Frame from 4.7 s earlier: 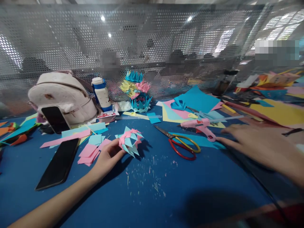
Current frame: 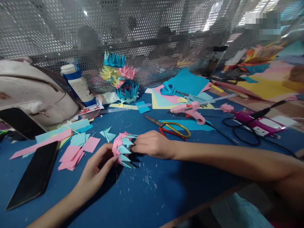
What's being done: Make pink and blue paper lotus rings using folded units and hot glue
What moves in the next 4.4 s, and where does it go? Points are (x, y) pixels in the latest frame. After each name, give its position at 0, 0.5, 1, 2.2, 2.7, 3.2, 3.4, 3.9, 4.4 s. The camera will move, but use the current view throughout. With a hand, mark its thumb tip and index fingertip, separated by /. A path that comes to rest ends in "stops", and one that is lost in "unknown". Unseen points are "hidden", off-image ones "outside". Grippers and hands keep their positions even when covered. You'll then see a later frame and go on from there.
pink and blue paper lotus ring: (123, 149) (123, 149) (123, 149) (131, 158) (133, 160) (130, 161) (130, 160) (117, 145) (118, 143)
left hand: (117, 156)/(122, 153) (117, 156)/(120, 155) (117, 155)/(120, 154) (121, 171)/(126, 175) (124, 180)/(129, 181) (125, 179)/(127, 183) (123, 179)/(127, 180) (115, 154)/(115, 155) (115, 142)/(115, 141)
right hand: (135, 149)/(133, 150) (135, 151)/(132, 153) (132, 151)/(130, 151) (135, 153)/(135, 154) (135, 156)/(134, 158) unknown

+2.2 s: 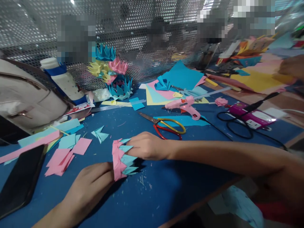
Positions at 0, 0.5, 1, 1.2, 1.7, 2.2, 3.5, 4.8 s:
pink and blue paper lotus ring: (123, 159) (126, 161) (123, 162) (123, 161) (108, 145) (109, 144) (108, 142) (109, 140)
left hand: (113, 174)/(118, 177) (115, 184)/(121, 184) (116, 183)/(119, 186) (114, 183)/(120, 183) (106, 156)/(107, 156) (105, 143)/(106, 142) (105, 141)/(103, 142) (110, 156)/(106, 151)

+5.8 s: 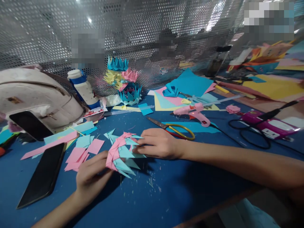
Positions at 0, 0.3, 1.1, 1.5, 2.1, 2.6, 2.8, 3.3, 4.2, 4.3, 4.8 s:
pink and blue paper lotus ring: (123, 155) (122, 154) (124, 155) (126, 157) (128, 161) (128, 161) (128, 160) (128, 161) (130, 160) (125, 151) (121, 140)
left hand: (115, 165)/(120, 169) (114, 163)/(119, 168) (116, 164)/(122, 167) (124, 165)/(127, 169) (123, 168)/(127, 173) (125, 167)/(128, 172) (124, 167)/(129, 171) (126, 168)/(129, 172) (124, 166)/(127, 169) (123, 162)/(124, 162) (119, 147)/(115, 152)
right hand: (137, 152)/(138, 151) (138, 152)/(138, 150) (137, 152)/(137, 152) (137, 158)/(139, 154) (139, 158)/(144, 158) (139, 158)/(143, 158) (139, 159)/(142, 159) (139, 160)/(142, 159) (140, 168)/(144, 157) (139, 162)/(140, 155) (133, 151)/(134, 148)

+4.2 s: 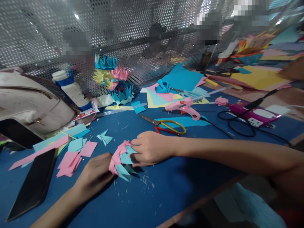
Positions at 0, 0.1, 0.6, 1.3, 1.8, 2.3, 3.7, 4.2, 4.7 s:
pink and blue paper lotus ring: (123, 160) (117, 151) (111, 140) (112, 141) (112, 142) (115, 143) (123, 154) (122, 155) (122, 156)
left hand: (117, 166)/(120, 169) (116, 162)/(117, 162) (109, 148)/(107, 153) (112, 148)/(108, 155) (112, 148)/(110, 152) (108, 149)/(109, 152) (123, 166)/(126, 161) (125, 166)/(126, 167) (124, 166)/(128, 165)
right hand: (132, 167)/(137, 155) (131, 161)/(133, 153) (124, 150)/(125, 147) (123, 151)/(127, 150) (123, 149)/(127, 147) (129, 133)/(129, 131) (128, 138)/(127, 143) (127, 139)/(126, 145) (127, 140)/(128, 146)

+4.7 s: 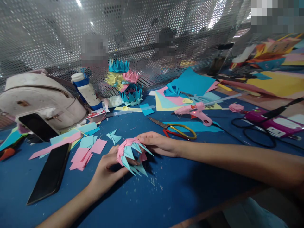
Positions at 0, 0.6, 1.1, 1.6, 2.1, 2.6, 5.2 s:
pink and blue paper lotus ring: (133, 156) (128, 141) (127, 140) (126, 139) (126, 137) (140, 161) (122, 141)
left hand: (134, 166)/(138, 165) (122, 150)/(121, 150) (121, 148)/(120, 147) (120, 147)/(118, 148) (119, 143)/(115, 148) (137, 175)/(133, 174) (120, 148)/(122, 150)
right hand: (139, 141)/(138, 147) (139, 131)/(139, 136) (138, 131)/(139, 135) (138, 131)/(137, 136) (139, 132)/(138, 134) (139, 136)/(132, 140) unknown

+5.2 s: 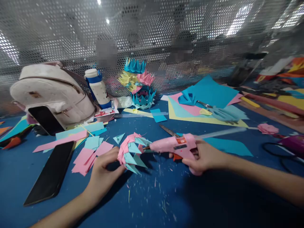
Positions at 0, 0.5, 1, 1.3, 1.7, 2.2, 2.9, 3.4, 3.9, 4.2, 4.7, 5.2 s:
pink and blue paper lotus ring: (132, 152) (135, 156) (136, 158) (136, 158) (136, 158) (136, 158) (139, 159) stops
pink hot glue gun: hidden (178, 156) (175, 159) (175, 158) (175, 158) (175, 159) (174, 162) (177, 166) stops
left hand: (129, 160)/(131, 162) (131, 163)/(134, 169) (132, 164)/(136, 167) (130, 164)/(136, 167) (130, 164)/(132, 172) (131, 163)/(130, 172) (133, 164)/(133, 173) (134, 166)/(136, 173) stops

